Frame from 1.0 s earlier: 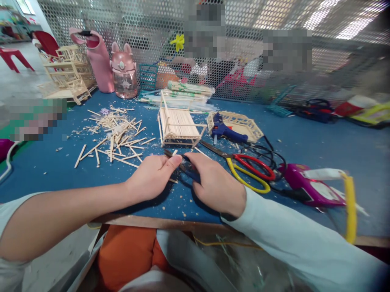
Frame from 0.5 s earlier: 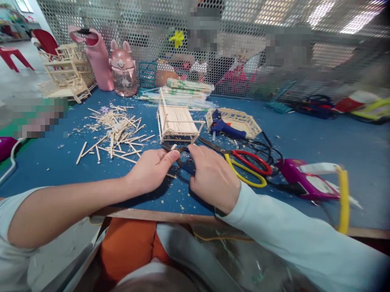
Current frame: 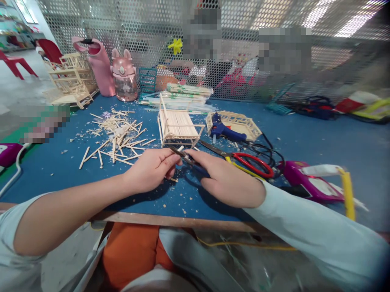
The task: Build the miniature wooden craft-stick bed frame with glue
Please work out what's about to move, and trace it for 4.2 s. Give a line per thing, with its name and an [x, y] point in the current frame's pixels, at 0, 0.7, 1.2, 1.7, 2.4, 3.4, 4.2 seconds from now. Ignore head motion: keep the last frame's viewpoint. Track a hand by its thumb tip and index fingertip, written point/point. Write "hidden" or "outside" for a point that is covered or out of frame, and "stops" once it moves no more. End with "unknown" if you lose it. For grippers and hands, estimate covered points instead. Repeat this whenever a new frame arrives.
blue-handled cutting pliers: [193, 163] [194, 168] [199, 172] [213, 148] [202, 156] [193, 162] [189, 161]
short wooden stick: [180, 150] [181, 155] [186, 156] hidden hidden hidden hidden
short wooden stick: hidden hidden hidden hidden [162, 142] [179, 147] [177, 146]
left hand: [178, 156]/[175, 170] [184, 163]/[184, 165] [185, 164]/[185, 176] [132, 127]/[135, 120] [158, 145]/[155, 153] [182, 154]/[174, 163] [182, 152]/[167, 172]
right hand: [204, 177]/[179, 161] [202, 181]/[179, 170] [203, 182]/[177, 173] [213, 166]/[191, 140] [208, 169]/[192, 141] [201, 175]/[178, 154] [194, 172]/[177, 154]

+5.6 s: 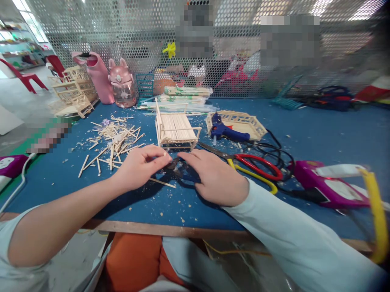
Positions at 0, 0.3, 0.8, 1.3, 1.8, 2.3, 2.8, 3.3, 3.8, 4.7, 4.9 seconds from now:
blue-handled cutting pliers: [186, 170] [201, 154] [188, 164] [184, 171] [200, 154] [198, 165] [203, 172] stops
short wooden stick: [168, 152] [159, 146] [172, 160] hidden hidden hidden [165, 150] [169, 145] [166, 136] stops
left hand: [169, 156]/[171, 161] [163, 147]/[167, 150] [171, 161]/[171, 169] [176, 160]/[158, 181] [169, 156]/[162, 172] [145, 140]/[151, 148] [166, 154]/[157, 151] [166, 153]/[161, 154] [157, 137]/[155, 121] [165, 134]/[158, 123] [166, 134]/[158, 123]
right hand: [197, 180]/[178, 157] [202, 166]/[184, 141] [195, 175]/[178, 151] [189, 178]/[174, 158] [200, 166]/[179, 153] [195, 172]/[193, 149] [213, 165]/[200, 157] [172, 151]/[173, 153] [171, 137]/[167, 139] [176, 139]/[169, 135] [172, 138]/[166, 140]

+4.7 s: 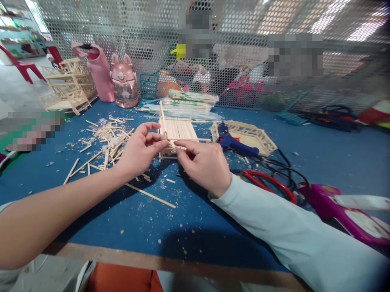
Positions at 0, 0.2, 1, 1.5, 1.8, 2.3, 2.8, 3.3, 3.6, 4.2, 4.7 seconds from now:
scissors with red and yellow handles: [256, 181] [256, 181] [256, 181] [256, 181] [256, 181] [256, 181] [256, 181] [245, 185] [247, 191] [324, 218] [205, 202]
short wooden stick: [172, 144] [171, 144] [189, 137] [200, 138] [199, 139] [189, 150] [177, 168] [175, 169] [176, 175] stops
left hand: [168, 142]/[160, 129] [168, 142]/[160, 129] [169, 150]/[164, 130] [173, 150]/[167, 129] [175, 150]/[164, 129] [161, 145]/[156, 132] [174, 168]/[173, 173] [173, 166]/[168, 183] [177, 178]/[174, 181] [179, 172]/[177, 182] [183, 173]/[178, 180]
right hand: [180, 149]/[172, 143] [175, 148]/[167, 149] [193, 139]/[188, 141] [201, 140]/[196, 141] [201, 141]/[196, 142] [194, 152]/[190, 151] [178, 167]/[177, 170] [249, 189]/[240, 176] [258, 202]/[243, 183] [290, 224]/[285, 207] [182, 210]/[188, 182]

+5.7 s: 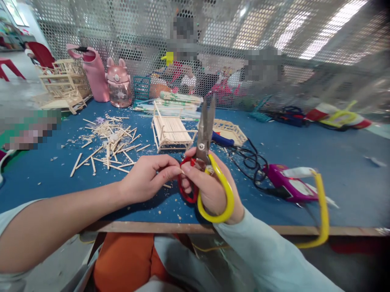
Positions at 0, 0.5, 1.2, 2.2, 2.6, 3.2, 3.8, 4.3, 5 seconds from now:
scissors with red and yellow handles: [204, 162] [204, 187] [255, 155] [204, 166] [208, 174] [206, 172] [208, 169] [211, 156] [229, 184]
short wooden stick: [182, 171] [163, 149] [153, 136] [185, 149] [188, 156] [189, 153] [187, 152] [185, 151] [174, 170]
left hand: [183, 170]/[182, 179] [161, 143]/[154, 145] [156, 138]/[156, 136] [189, 150]/[187, 156] [185, 159]/[183, 170] [190, 157]/[188, 163] [192, 164]/[190, 172] [184, 152]/[186, 157] [174, 169]/[170, 177]
right hand: [181, 162]/[186, 155] [191, 189]/[197, 177] [220, 161]/[219, 150] [181, 173]/[179, 155] [195, 173]/[183, 160] [190, 175]/[182, 160] [195, 174]/[187, 163] [193, 160]/[199, 141] [242, 194]/[229, 180]

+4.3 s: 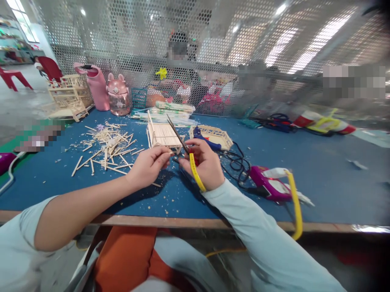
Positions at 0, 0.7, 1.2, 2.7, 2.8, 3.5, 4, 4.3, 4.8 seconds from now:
scissors with red and yellow handles: [191, 156] [213, 184] [212, 179] hidden hidden hidden hidden hidden hidden
short wooden stick: [172, 152] [164, 170] hidden hidden hidden [156, 150] [156, 146] stops
left hand: [170, 153]/[173, 158] [163, 169]/[160, 177] [163, 161]/[160, 166] [154, 159]/[152, 166] [153, 158]/[151, 165] [152, 150]/[153, 155] [155, 147]/[150, 132] stops
right hand: [180, 161]/[185, 145] [224, 192]/[215, 181] [211, 180]/[209, 173] [182, 145]/[179, 145] [184, 145]/[180, 140] [157, 152]/[156, 156] [157, 146]/[157, 150] [163, 147]/[161, 144] [160, 149]/[152, 127]

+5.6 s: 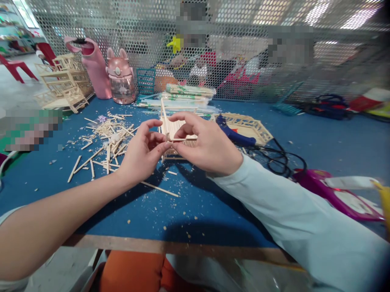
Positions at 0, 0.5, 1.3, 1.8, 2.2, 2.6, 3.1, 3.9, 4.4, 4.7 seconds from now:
short wooden stick: [171, 143] [171, 142] [173, 145] [172, 144] [172, 144] [172, 144] [172, 145] hidden hidden [183, 169]
left hand: [170, 143]/[163, 126] [170, 143]/[162, 125] [170, 144]/[164, 129] [170, 145]/[163, 130] [170, 145]/[163, 131] [169, 145]/[163, 130] [170, 146]/[165, 133] [159, 154]/[163, 142] [160, 148]/[166, 144] [182, 173]/[188, 167]
right hand: [173, 143]/[167, 123] [174, 143]/[168, 121] [182, 145]/[168, 121] [174, 144]/[166, 123] [177, 145]/[166, 121] [178, 145]/[166, 120] [172, 144]/[166, 121] [182, 168]/[176, 166] [180, 162]/[181, 171] [180, 167]/[180, 174]

